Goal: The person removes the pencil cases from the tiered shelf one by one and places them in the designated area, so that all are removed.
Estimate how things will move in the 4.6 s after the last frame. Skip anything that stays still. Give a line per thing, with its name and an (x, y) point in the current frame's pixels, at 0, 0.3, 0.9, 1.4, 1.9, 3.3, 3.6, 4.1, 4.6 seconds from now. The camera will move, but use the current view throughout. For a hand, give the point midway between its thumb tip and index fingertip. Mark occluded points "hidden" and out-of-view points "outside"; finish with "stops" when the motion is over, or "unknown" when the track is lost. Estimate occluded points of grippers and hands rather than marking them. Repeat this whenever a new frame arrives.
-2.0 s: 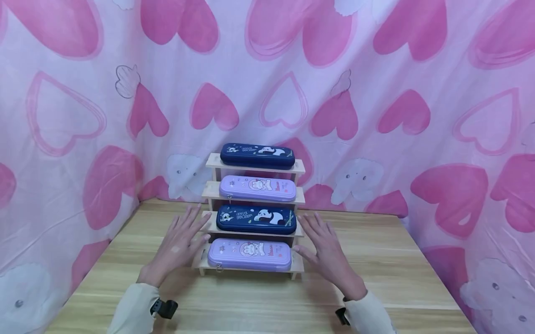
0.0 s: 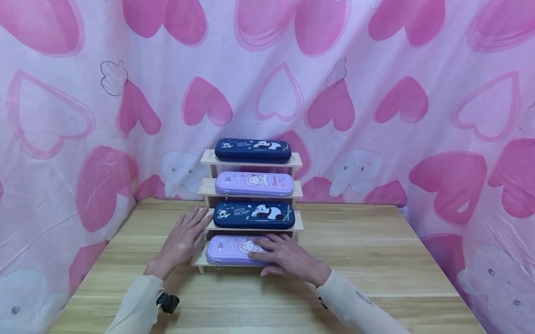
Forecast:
purple bunny pencil case: (247, 250) (248, 251) (247, 251) (248, 251) (250, 252) (266, 242) (277, 235) (299, 221) (316, 214)
right hand: (254, 268) (252, 266) (252, 267) (252, 266) (255, 269) (281, 263) (291, 256) (311, 240) (327, 233)

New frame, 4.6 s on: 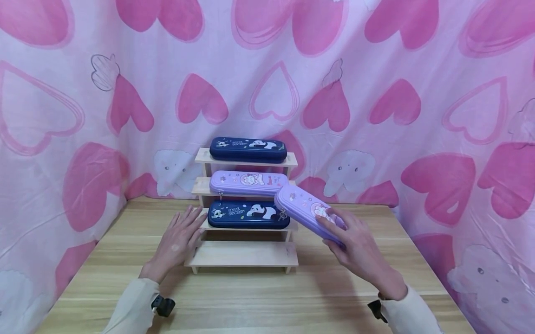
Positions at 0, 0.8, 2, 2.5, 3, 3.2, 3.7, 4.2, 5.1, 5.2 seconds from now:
purple bunny pencil case: (312, 214) (332, 212) (323, 221) (319, 224) (316, 225) (314, 226) (312, 231) stops
right hand: (322, 233) (340, 229) (327, 231) (323, 230) (317, 229) (313, 229) (309, 232) (304, 236) stops

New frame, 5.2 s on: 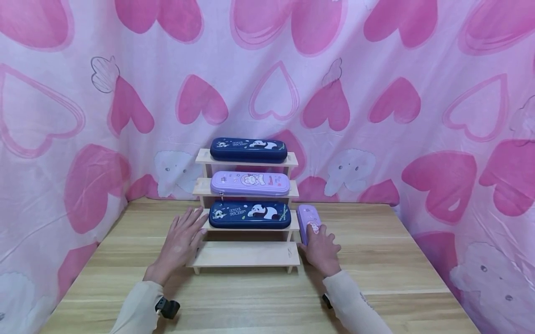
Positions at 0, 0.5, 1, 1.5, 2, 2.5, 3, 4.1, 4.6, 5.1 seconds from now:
right hand: (304, 237) (304, 229) (304, 217) (295, 213) (273, 217) (262, 225) (256, 226) (252, 225) stops

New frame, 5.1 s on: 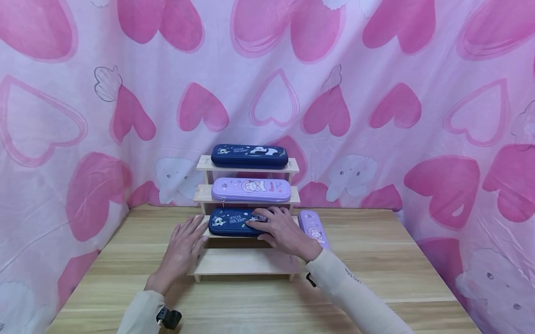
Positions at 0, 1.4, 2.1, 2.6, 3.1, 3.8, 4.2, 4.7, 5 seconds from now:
navy panda pencil case: (250, 222) (262, 224) (283, 226) (294, 227) (305, 225) (320, 224) (328, 224) (334, 224) (336, 223)
right hand: (251, 233) (267, 236) (288, 239) (300, 239) (312, 239) (329, 238) (337, 238) (344, 236) (345, 235)

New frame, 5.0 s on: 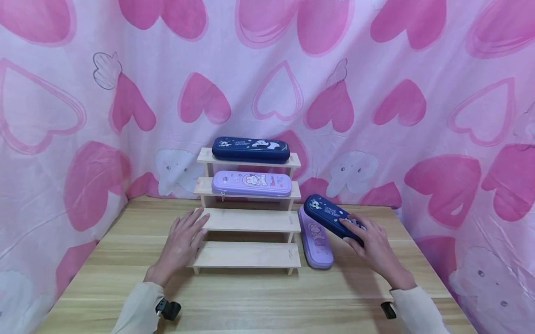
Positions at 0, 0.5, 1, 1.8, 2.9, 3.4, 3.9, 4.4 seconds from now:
navy panda pencil case: (337, 220) (340, 219) (343, 220) (344, 226) (339, 230) stops

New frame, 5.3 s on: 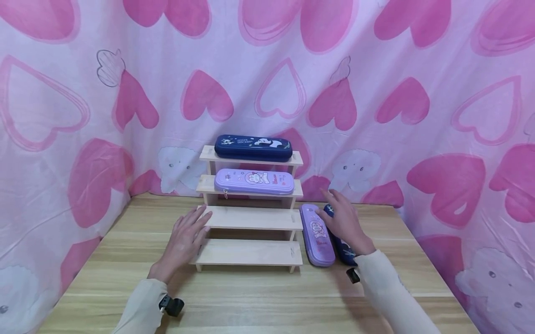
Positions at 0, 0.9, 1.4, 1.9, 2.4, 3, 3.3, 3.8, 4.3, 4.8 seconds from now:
right hand: (321, 200) (286, 186) (271, 187) (263, 186) (257, 184) (252, 186) stops

